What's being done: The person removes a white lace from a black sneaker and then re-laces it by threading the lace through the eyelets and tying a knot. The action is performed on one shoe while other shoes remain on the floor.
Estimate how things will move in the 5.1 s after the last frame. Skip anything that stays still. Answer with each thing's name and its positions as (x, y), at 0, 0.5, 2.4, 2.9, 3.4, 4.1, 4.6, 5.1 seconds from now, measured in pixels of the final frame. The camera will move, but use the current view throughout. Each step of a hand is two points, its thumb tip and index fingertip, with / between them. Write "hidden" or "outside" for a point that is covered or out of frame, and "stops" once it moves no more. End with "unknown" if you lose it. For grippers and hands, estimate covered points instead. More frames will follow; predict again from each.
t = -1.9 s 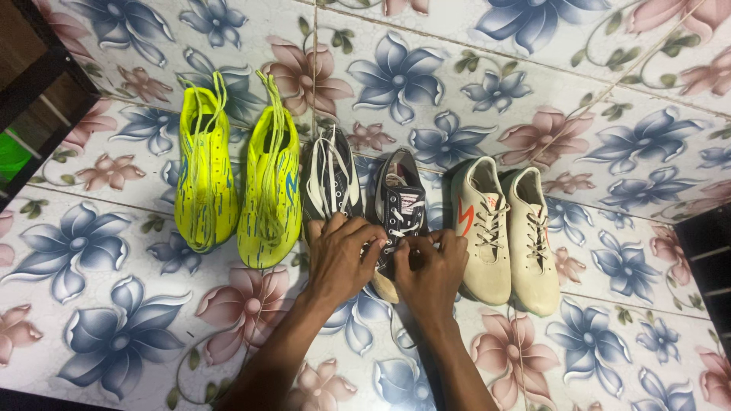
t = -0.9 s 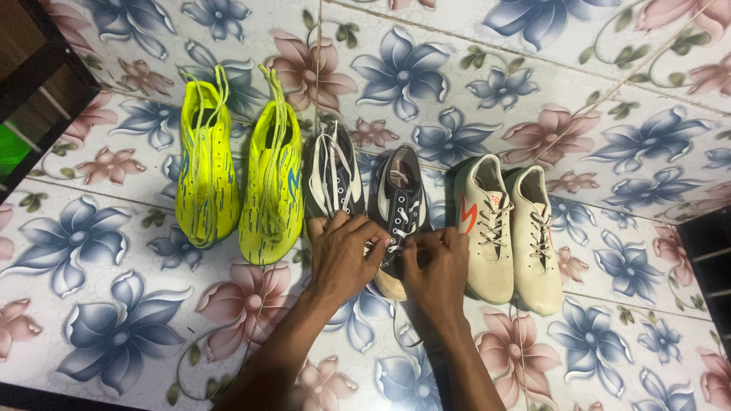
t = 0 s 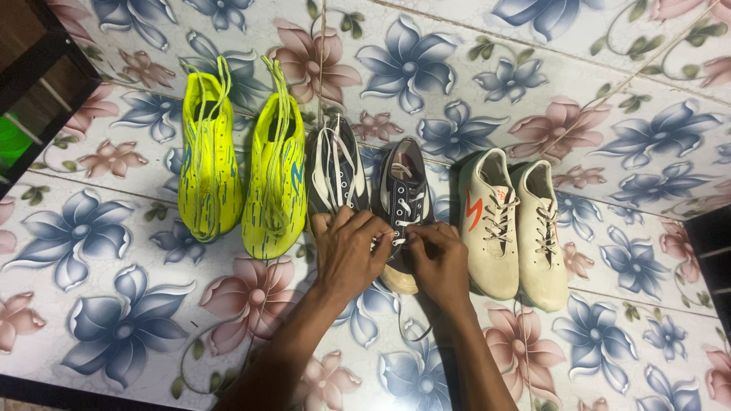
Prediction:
black canvas sneaker: (403, 212) (404, 213) (413, 211) (410, 210) (411, 211) (422, 218) stops
white shoelace: (400, 233) (400, 235) hidden (437, 241) (413, 234) (426, 235) (425, 240) (419, 233)
left hand: (390, 237)/(385, 236) (394, 235)/(391, 233) (426, 281)/(412, 209) (419, 265)/(407, 231) (408, 242)/(406, 230) (396, 231)/(397, 210) (433, 203)/(421, 173) (425, 192)/(432, 163)

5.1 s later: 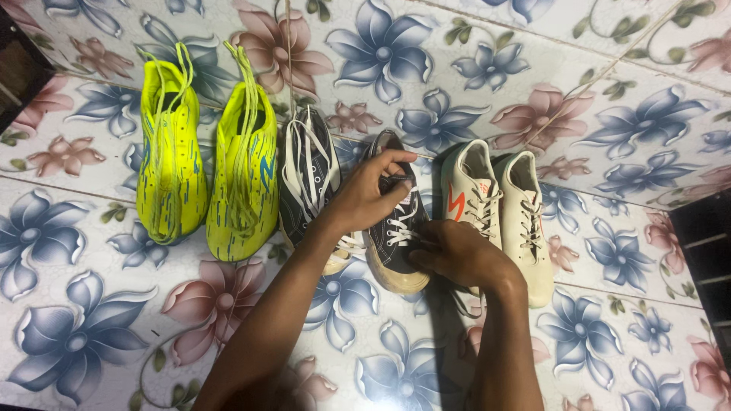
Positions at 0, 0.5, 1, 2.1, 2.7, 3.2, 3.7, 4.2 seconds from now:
white shoelace: (400, 231) (397, 231) (399, 228) (399, 226) (394, 223) (395, 233) (409, 217) (412, 216)
left hand: (404, 188)/(412, 157) (405, 170)/(402, 153) (390, 168)/(394, 147) (393, 168)/(395, 153) (394, 168)/(395, 154) (401, 207)/(403, 198) (398, 221)/(397, 221) (402, 219)/(399, 213)
right hand: (415, 261)/(416, 232) (425, 246)/(419, 232) (424, 223)/(425, 220) (426, 221)/(424, 212) (405, 225)/(413, 223) (410, 226)/(415, 223) stops

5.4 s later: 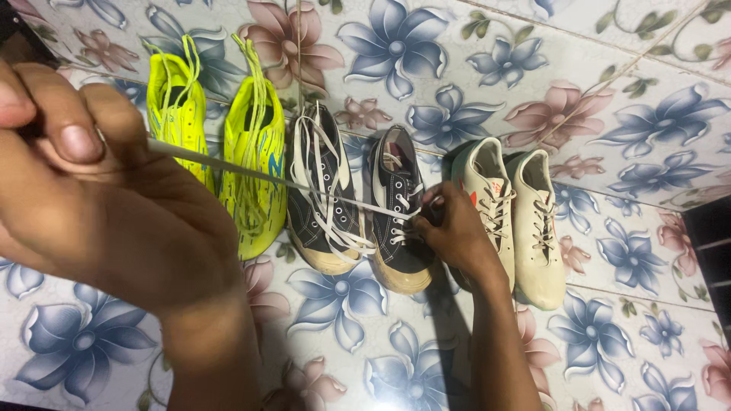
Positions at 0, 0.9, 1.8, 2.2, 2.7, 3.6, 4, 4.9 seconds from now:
white shoelace: (371, 208) (395, 216) (397, 216) (397, 218) (395, 218) (417, 201) (441, 214) (423, 236)
left hand: (215, 45)/(242, 32) (396, 208)/(395, 202) (384, 213)/(381, 208) (382, 220)/(379, 211) (384, 208)/(383, 206) (411, 233)/(408, 198) (406, 227)/(407, 199) (434, 184)/(430, 151)
right hand: (415, 221)/(425, 201) (414, 221)/(410, 217) (417, 215)/(409, 216) (416, 216)/(408, 215) (408, 213)/(403, 204) (537, 172)/(531, 178) outside (495, 226)/(488, 209)

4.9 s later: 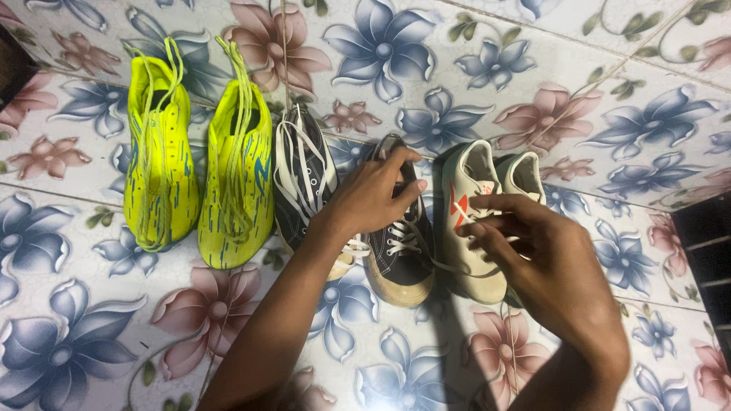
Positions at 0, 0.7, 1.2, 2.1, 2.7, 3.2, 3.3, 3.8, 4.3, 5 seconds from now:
white shoelace: (411, 240) (412, 212) (405, 221) (400, 214) (403, 215) (403, 216) (403, 216) (405, 216) (401, 214) (401, 220)
left hand: (423, 186)/(419, 153) (407, 180)/(401, 153) (404, 209)/(401, 164) (403, 205)/(409, 161) (401, 211)/(406, 172) (399, 214)/(400, 170) (399, 213)/(400, 172) (400, 214)/(402, 172) (404, 208)/(402, 172) (410, 206)/(399, 171)
right hand: (484, 228)/(476, 211) (428, 212)/(427, 211) (413, 230)/(419, 229) (414, 223)/(416, 219) (412, 225)/(415, 223) (401, 232)/(403, 223) (398, 232)/(401, 223) (398, 236)/(402, 219) (398, 232)/(399, 220) (399, 226)/(410, 228)

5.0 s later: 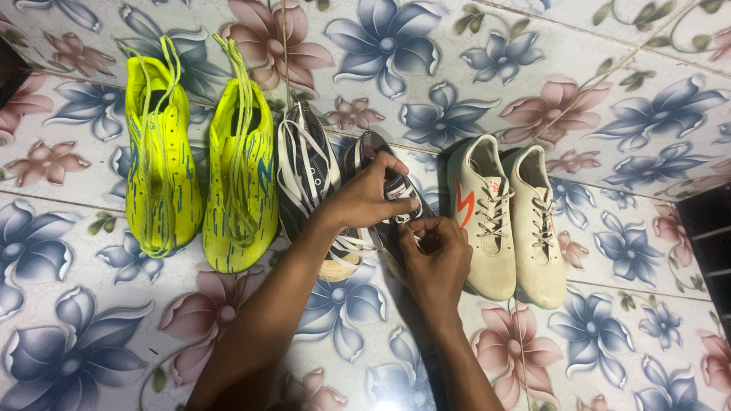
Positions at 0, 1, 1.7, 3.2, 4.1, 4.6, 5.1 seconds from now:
white shoelace: (405, 221) (408, 219) (406, 216) (427, 224) (401, 225) stops
left hand: (414, 207)/(402, 170) (412, 210)/(397, 179) (411, 208)/(396, 177) (403, 174)/(398, 150) (395, 193)/(395, 168) (399, 193)/(397, 164) (402, 211)/(402, 171)
right hand: (404, 228)/(415, 230) (409, 228)/(422, 238) (407, 228)/(414, 229) outside/(722, 289) (427, 208)/(426, 197) (421, 203)/(418, 202) (424, 207)/(425, 204)

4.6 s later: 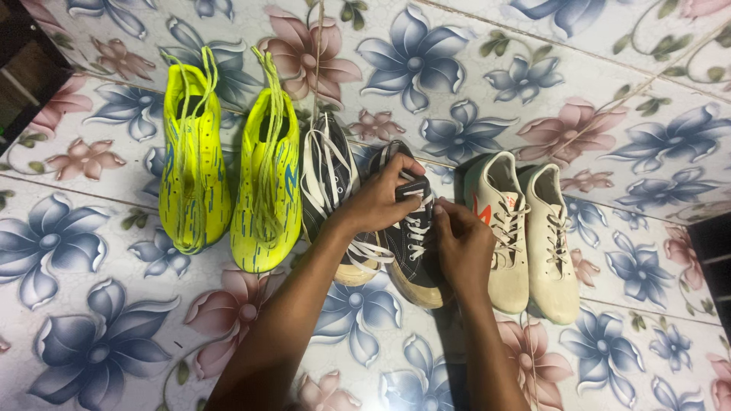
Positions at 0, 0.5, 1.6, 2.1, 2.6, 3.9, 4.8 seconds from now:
white shoelace: (418, 226) (421, 228) (419, 227) (417, 228) (414, 228) (417, 231) (393, 221)
left hand: (418, 200)/(416, 172) (421, 218)/(421, 179) (421, 202)/(424, 177) (420, 199)/(426, 179) (418, 199)/(425, 178) (432, 170)/(441, 162) (389, 209)/(386, 198)
right hand: (439, 211)/(436, 210) (442, 214)/(443, 211) (440, 214)/(448, 196) (438, 214)/(437, 205) (434, 217)/(434, 205) (545, 197)/(542, 196) (422, 210)/(418, 201)

